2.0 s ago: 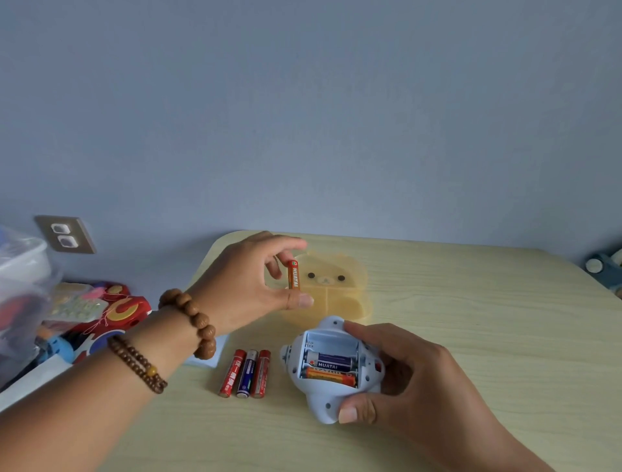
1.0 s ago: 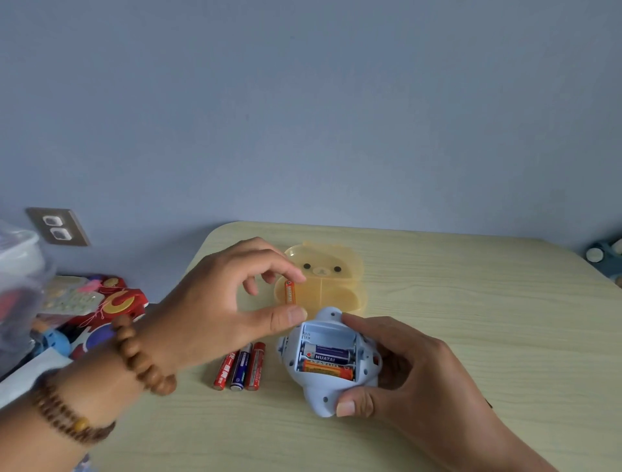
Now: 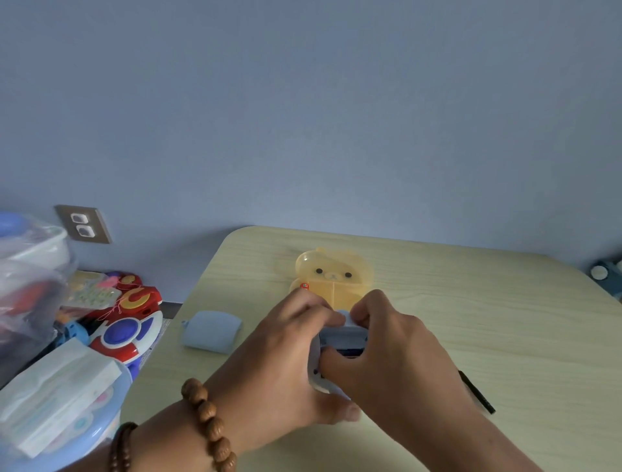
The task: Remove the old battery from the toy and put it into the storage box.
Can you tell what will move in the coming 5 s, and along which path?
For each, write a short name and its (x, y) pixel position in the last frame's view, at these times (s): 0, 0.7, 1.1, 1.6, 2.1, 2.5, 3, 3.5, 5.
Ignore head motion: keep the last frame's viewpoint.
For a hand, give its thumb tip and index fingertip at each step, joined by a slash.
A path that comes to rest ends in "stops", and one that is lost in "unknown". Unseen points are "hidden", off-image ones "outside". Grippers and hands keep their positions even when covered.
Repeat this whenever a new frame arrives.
light blue animal toy: (342, 354) (341, 357) (342, 359) (350, 355) (349, 359) (347, 362) (350, 362) (359, 357) (348, 358)
dark blue Huatai battery: (350, 352) (346, 356) (344, 355) (375, 302) (336, 275) (321, 294) (334, 300) stops
orange battery: (347, 364) (347, 364) (347, 364) (347, 364) (347, 364) (347, 364) (347, 364) hidden (324, 303)
left hand: (367, 423)/(355, 321) (345, 413)/(355, 331) (361, 415)/(358, 324) (363, 420)/(352, 322) (360, 410)/(355, 317) (359, 408)/(356, 315) (360, 411)/(355, 318) (381, 357)/(369, 317) (336, 291)/(329, 280)
right hand: (317, 343)/(353, 324) (323, 356)/(342, 330) (327, 362)/(326, 356) (363, 300)/(365, 272) (327, 298)/(329, 257) (319, 310)/(311, 275) (371, 414)/(361, 328) (365, 406)/(366, 327) (359, 402)/(364, 325)

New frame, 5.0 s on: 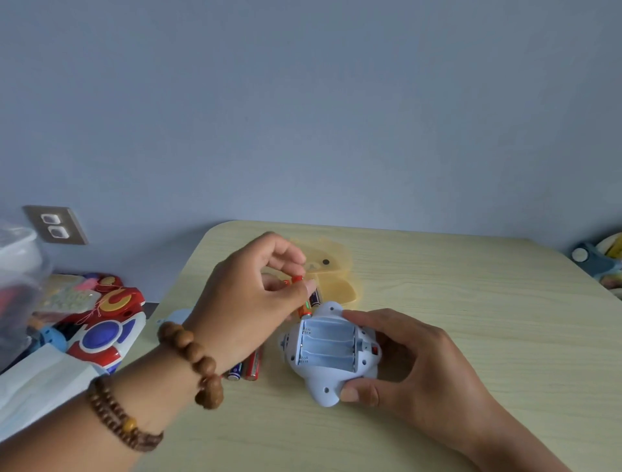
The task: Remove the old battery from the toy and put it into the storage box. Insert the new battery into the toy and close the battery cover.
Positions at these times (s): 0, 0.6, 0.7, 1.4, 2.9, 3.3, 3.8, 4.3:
orange battery: (300, 295) (304, 282) (304, 284) (296, 298) stops
red battery with white lettering: (226, 356) (226, 356) (226, 356) (226, 356) (341, 329) (344, 333) (329, 341) (329, 341)
left hand: (315, 282)/(308, 271) (319, 297)/(312, 271) (322, 300)/(313, 275) (227, 404)/(252, 322) (346, 329)/(354, 314) (351, 336)/(346, 318) (345, 419)/(345, 314) (318, 415)/(319, 280)
right hand: (342, 395)/(346, 316) (343, 395)/(343, 317) (343, 394)/(343, 316) (343, 395)/(343, 318) (345, 386)/(342, 321) (348, 391)/(346, 320) (350, 392)/(339, 331) (366, 383)/(344, 332)

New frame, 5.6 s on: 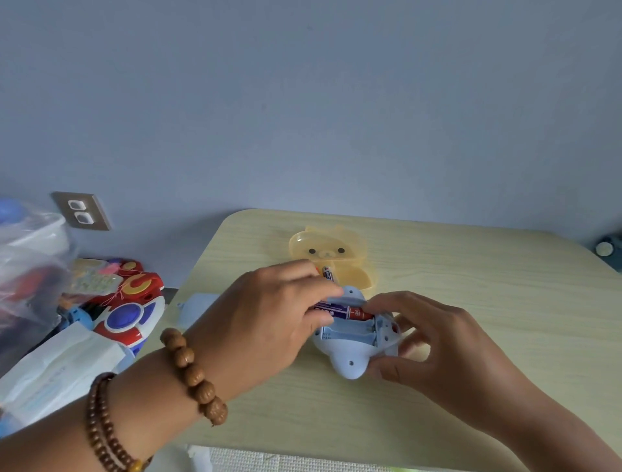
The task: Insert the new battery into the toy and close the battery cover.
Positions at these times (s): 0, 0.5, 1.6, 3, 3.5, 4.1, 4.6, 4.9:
light blue animal toy: (352, 331) (350, 335) (347, 335) (346, 334) (352, 341) (356, 344) (363, 346) (374, 342)
blue and silver battery: (330, 309) (351, 326) (346, 331) stops
red battery: hidden hidden hidden hidden (345, 325) (357, 331) (353, 336) (351, 340)
left hand: (334, 317)/(338, 299) (359, 328)/(350, 316) (342, 325)/(326, 302) (330, 318)/(338, 296) (369, 337)/(377, 319) (368, 336)/(374, 331) (365, 329)/(372, 337) (368, 329)/(371, 339)

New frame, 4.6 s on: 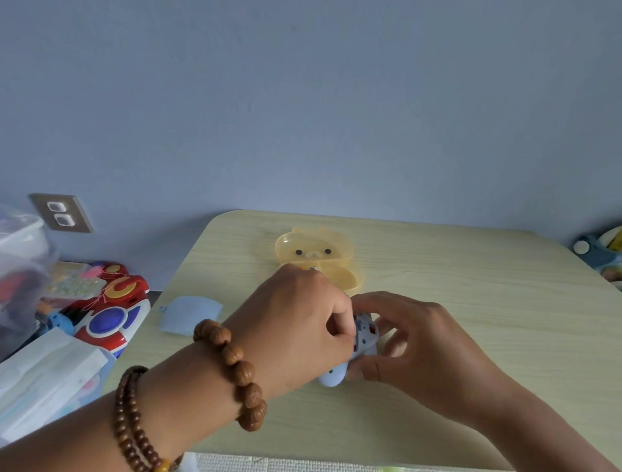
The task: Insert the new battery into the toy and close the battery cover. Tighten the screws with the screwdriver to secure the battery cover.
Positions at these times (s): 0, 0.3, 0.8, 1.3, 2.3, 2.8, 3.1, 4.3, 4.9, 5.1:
light blue animal toy: (348, 346) (359, 341) (334, 338) (334, 339) (333, 339) (335, 339) (335, 339) (342, 342) stops
red battery: (338, 336) (336, 340) (332, 345) (329, 348) (334, 349) (334, 349) (334, 349) hidden hidden hidden
light blue battery cover: (191, 315) (191, 315) (191, 315) (191, 315) (193, 317) (246, 307) (282, 319) (342, 320) (337, 328) (336, 328)
left hand: (349, 329)/(356, 337) (352, 329)/(355, 339) (345, 378)/(348, 295) (345, 385)/(344, 298) (203, 338)/(224, 292) (276, 285)/(287, 277) (323, 288)/(320, 286) (374, 356)/(361, 290) (360, 368)/(353, 302) (359, 373)/(356, 299)
right hand: (350, 374)/(337, 317) (347, 376)/(339, 320) (356, 366)/(344, 316) (348, 341)/(349, 323) (348, 371)/(354, 299) (348, 372)/(354, 303) (349, 372)/(355, 302) (344, 375)/(351, 303) (348, 388)/(353, 316) (348, 380)/(354, 313)

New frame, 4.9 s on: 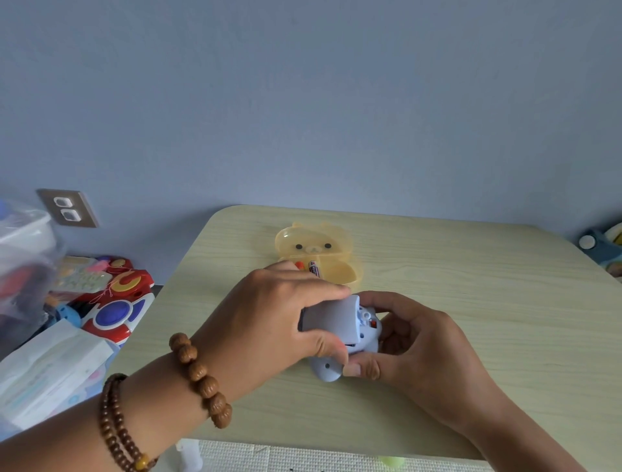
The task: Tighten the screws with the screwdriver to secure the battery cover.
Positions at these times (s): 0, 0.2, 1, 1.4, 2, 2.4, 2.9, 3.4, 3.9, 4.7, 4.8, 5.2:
light blue animal toy: (337, 335) (337, 335) (334, 331) (333, 334) (336, 343) (337, 344) (334, 343) (330, 343) (333, 343) (334, 350) stops
light blue battery cover: (330, 319) (330, 320) (329, 315) (328, 317) (332, 323) (334, 323) (331, 322) (326, 324) (323, 328) (325, 345) (328, 341) (324, 350)
left hand: (355, 359)/(349, 294) (354, 364)/(353, 291) (346, 342)/(351, 278) (346, 343)/(354, 286) (349, 355)/(357, 297) (349, 353)/(355, 298) (344, 353)/(351, 295) (342, 354)/(347, 298) (340, 356)/(345, 300) (344, 366)/(348, 315) (348, 369)/(347, 312) (343, 374)/(344, 320)
right hand: (343, 379)/(349, 308) (343, 371)/(350, 305) (364, 299)/(347, 310) (365, 322)/(349, 312) (362, 337)/(351, 316) (368, 337)/(352, 317) (368, 335)/(351, 314) (365, 338)/(350, 316) (355, 305)/(345, 318) (354, 317)/(347, 320) (356, 309)/(347, 317) (426, 336)/(453, 316)

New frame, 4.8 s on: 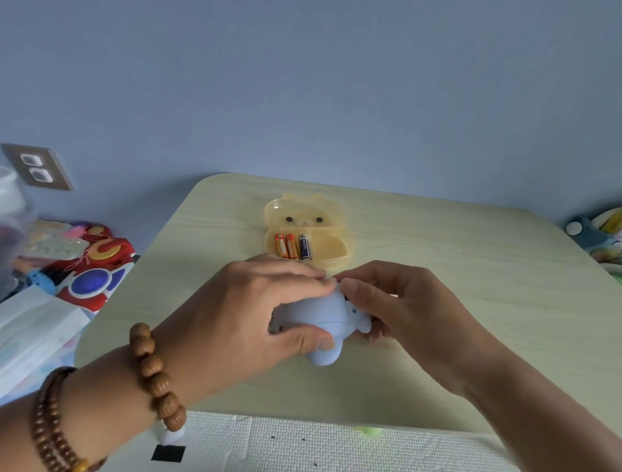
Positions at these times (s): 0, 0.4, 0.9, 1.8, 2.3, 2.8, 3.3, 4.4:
small black screwdriver: hidden (417, 301) (423, 272) (369, 287) (371, 293) (369, 294) (371, 290) (381, 278)
left hand: (336, 342)/(336, 286) (330, 347)/(334, 293) (333, 346)/(338, 289) (338, 349)/(348, 294) (335, 353)/(347, 294) stops
right hand: (346, 283)/(336, 291) (415, 313)/(442, 294) (420, 275)/(419, 285) (355, 263)/(330, 260) (350, 270)/(316, 225) (349, 267)/(314, 237) (350, 264)/(321, 216) (361, 285)/(319, 224)

